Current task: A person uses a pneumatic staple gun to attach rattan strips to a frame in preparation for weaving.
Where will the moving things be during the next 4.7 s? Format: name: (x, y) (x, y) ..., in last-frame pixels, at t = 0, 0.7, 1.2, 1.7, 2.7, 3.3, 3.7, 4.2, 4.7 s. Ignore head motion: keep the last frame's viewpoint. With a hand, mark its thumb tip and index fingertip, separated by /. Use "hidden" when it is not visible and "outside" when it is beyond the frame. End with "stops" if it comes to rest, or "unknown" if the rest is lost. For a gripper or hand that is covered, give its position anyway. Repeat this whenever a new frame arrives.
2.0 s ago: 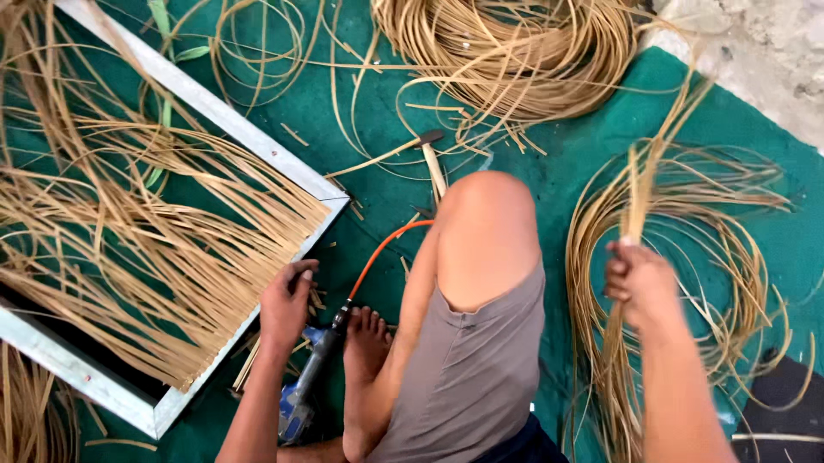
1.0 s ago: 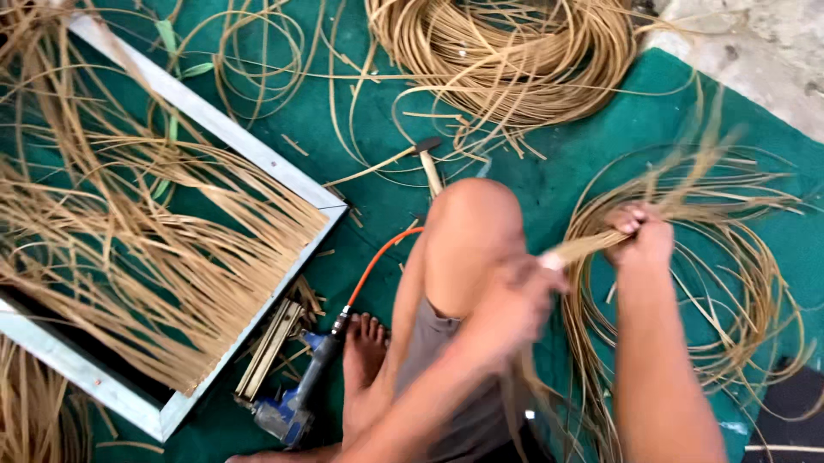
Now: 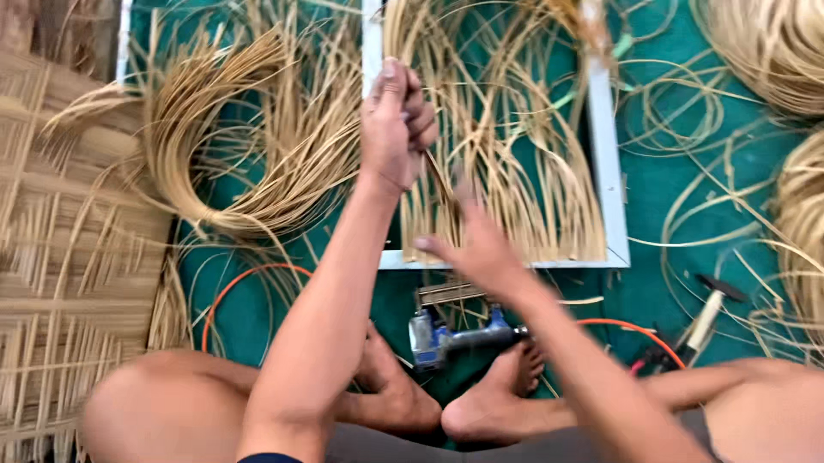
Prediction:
handful of long rattan strips: (415, 135) (410, 187) (395, 224) (400, 234) (393, 250) (393, 246) (396, 251) (400, 256) (405, 257)
left hand: (390, 66)/(410, 92) (351, 108)/(324, 99) (403, 229)/(414, 230) (414, 236)/(424, 238) (405, 264)/(404, 263) (399, 263)/(404, 260) (411, 265)/(408, 267) (417, 271)/(413, 277) (415, 276)/(409, 274)
right hand: (427, 239)/(457, 177) (406, 200)/(398, 221) (383, 232)/(389, 230) (456, 268)/(438, 272) (406, 284)/(408, 284) (411, 286)/(414, 285) (409, 293)/(408, 289) stops

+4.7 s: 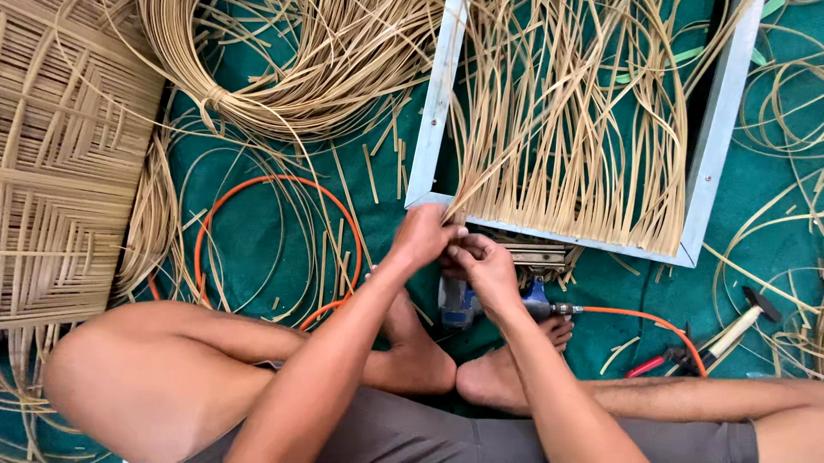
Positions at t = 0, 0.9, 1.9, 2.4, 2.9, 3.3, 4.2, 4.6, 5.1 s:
blue pneumatic staple gun: (475, 298) (506, 247) (480, 196) (477, 194) (468, 234) (471, 293) stops
handful of long rattan strips: (457, 206) (457, 167) (458, 169) (458, 167) (456, 166) (448, 159) (480, 205) (483, 213) (466, 210)
left hand: (465, 231)/(455, 226) (459, 194)/(458, 178) (457, 187)/(454, 186) (452, 186)/(449, 187) (455, 187)/(448, 185) (454, 179)/(458, 177) (498, 230)/(490, 223) (502, 236)/(492, 236) (491, 229)/(478, 228)
right hand: (449, 251)/(453, 240) (507, 282)/(523, 255) (471, 220)/(507, 217) (468, 219)/(505, 214) (471, 263)/(484, 238) (474, 320)/(468, 271) (499, 253)/(491, 251) (493, 253)/(489, 248) (480, 251)/(476, 246)

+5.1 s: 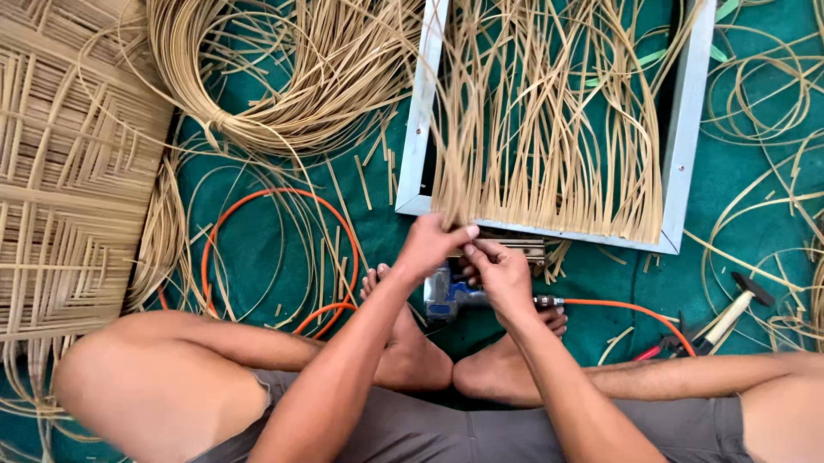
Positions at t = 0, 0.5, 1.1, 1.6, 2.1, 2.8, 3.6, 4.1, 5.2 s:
blue pneumatic staple gun: (463, 291) (463, 291) (477, 260) (458, 198) (447, 191) (435, 197) (477, 291) stops
handful of long rattan strips: (453, 208) (444, 193) (433, 169) (433, 166) (428, 169) (428, 165) (439, 205) (466, 218) (420, 192)
left hand: (477, 224)/(466, 225) (456, 221)/(449, 216) (432, 191)/(425, 186) (434, 190)/(424, 185) (429, 188)/(422, 182) (414, 192)/(420, 189) (449, 225)/(448, 228) (468, 231)/(474, 235) (431, 212)/(429, 206)
right hand: (468, 246)/(466, 242) (459, 264)/(458, 257) (480, 284)/(486, 248) (450, 216)/(484, 209) (443, 213)/(479, 205) (438, 222)/(472, 211) (478, 319)/(468, 272) (475, 249)/(471, 253) (429, 228)/(427, 226)

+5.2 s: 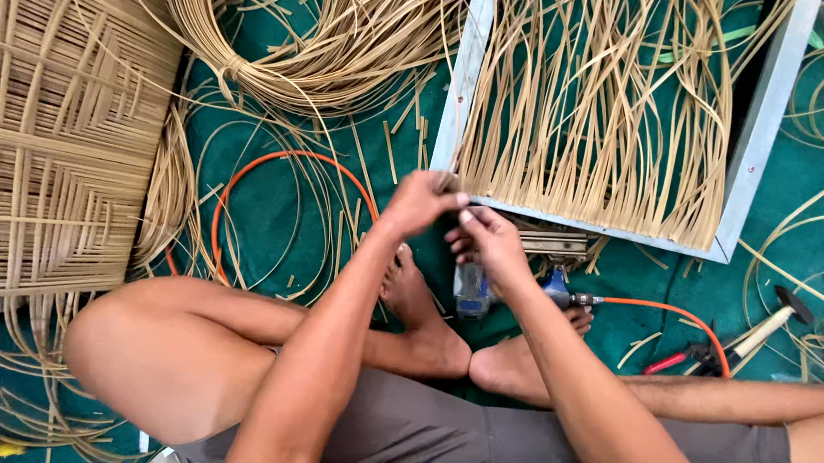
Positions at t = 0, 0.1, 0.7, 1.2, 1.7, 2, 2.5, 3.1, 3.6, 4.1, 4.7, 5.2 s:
blue pneumatic staple gun: (512, 280) (512, 280) (507, 283) (508, 246) (503, 210) (493, 185) (478, 179) (490, 279) (514, 286) (517, 294) (521, 294) (513, 293)
handful of long rattan strips: (455, 174) (448, 150) (452, 144) (450, 142) (448, 144) (448, 142) (447, 145) (442, 143) (442, 136) (439, 132) (425, 133) (437, 146)
left hand: (464, 198)/(462, 190) (460, 181)/(457, 174) (464, 168)/(458, 163) (463, 169)/(457, 164) (463, 169)/(457, 166) (461, 167)/(457, 166) (461, 168)/(457, 166) (452, 159)/(452, 158) (452, 155)/(449, 164) (463, 167)/(453, 163) (442, 158)/(435, 155) (453, 170)/(449, 159)
right hand: (460, 215)/(457, 212) (454, 231)/(452, 220) (508, 320)/(504, 289) (508, 275)/(525, 259) (496, 235)/(521, 229) (487, 210)/(519, 208) (471, 198)/(506, 202) (504, 294)/(493, 257) (510, 296)/(499, 267) (503, 308)/(495, 272) (505, 307)/(494, 272) (514, 304)/(497, 272)

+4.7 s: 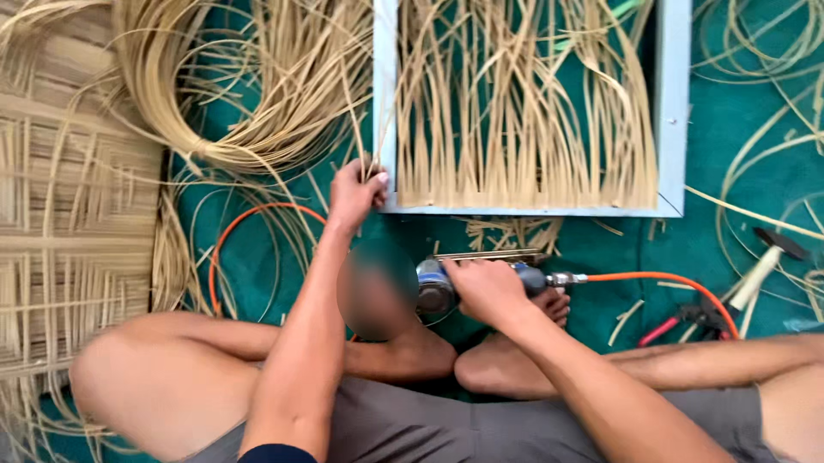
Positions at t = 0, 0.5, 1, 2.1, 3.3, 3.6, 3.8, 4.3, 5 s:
blue pneumatic staple gun: (466, 280) (460, 279) (458, 280) (457, 278) (789, 248) (773, 240) (785, 256) stops
handful of long rattan strips: (364, 159) (377, 168) (377, 169) (374, 168) (479, 153) (545, 189) (609, 201) (598, 144) (646, 222)
left hand: (385, 177)/(379, 176) (397, 185)/(391, 177) (394, 184)/(388, 178) (393, 186)/(387, 180) (493, 154)/(504, 167) (563, 199)/(570, 215) (607, 220)/(613, 236) (468, 94)/(479, 98) (646, 255)/(632, 265)
right hand: (467, 298)/(451, 268) (468, 292)/(449, 266) (461, 291)/(440, 267) (461, 292)/(438, 262) (765, 271)/(780, 210) (724, 254)/(749, 241) (634, 203)/(626, 184) (757, 193)/(721, 170) (620, 188)/(622, 204)

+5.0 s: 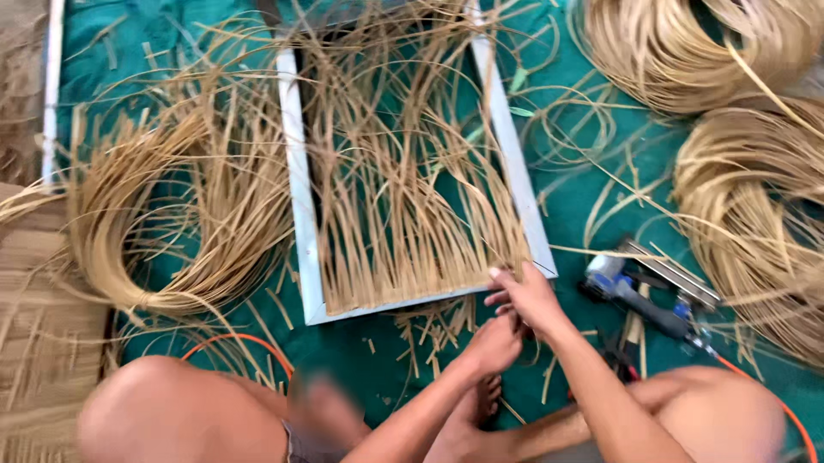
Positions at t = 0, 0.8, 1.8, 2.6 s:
handful of long rattan strips: (521, 289) outside hidden hidden
left hand: (530, 316)/(527, 327) outside (644, 355)/(659, 351) (304, 299)/(306, 306)
right hand: (491, 268)/(500, 278) outside (802, 439)/(816, 418) (535, 238)/(549, 253)

